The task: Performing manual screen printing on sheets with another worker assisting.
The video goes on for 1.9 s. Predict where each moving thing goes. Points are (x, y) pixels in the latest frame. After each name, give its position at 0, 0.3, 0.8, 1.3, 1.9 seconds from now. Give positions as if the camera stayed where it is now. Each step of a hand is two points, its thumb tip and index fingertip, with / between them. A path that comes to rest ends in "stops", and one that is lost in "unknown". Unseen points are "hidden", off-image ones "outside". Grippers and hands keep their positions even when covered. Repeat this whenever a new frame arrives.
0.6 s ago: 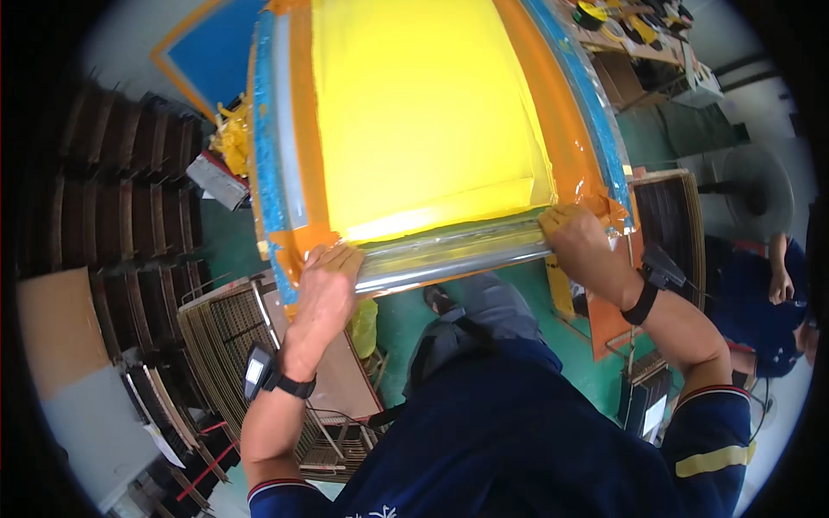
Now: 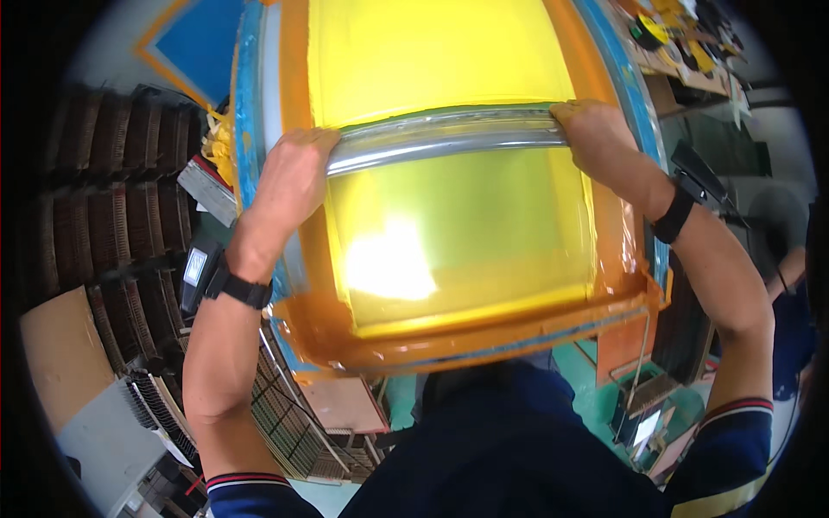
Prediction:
long aluminum squeegee with green blade: (447, 135) (427, 36) outside outside outside
left hand: (315, 154)/(336, 136) (316, 54)/(332, 46) outside (222, 119)/(218, 97) (259, 350)/(285, 336)
right hand: (580, 133)/(562, 121) (548, 37)/(540, 34) outside outside (672, 283)/(687, 244)

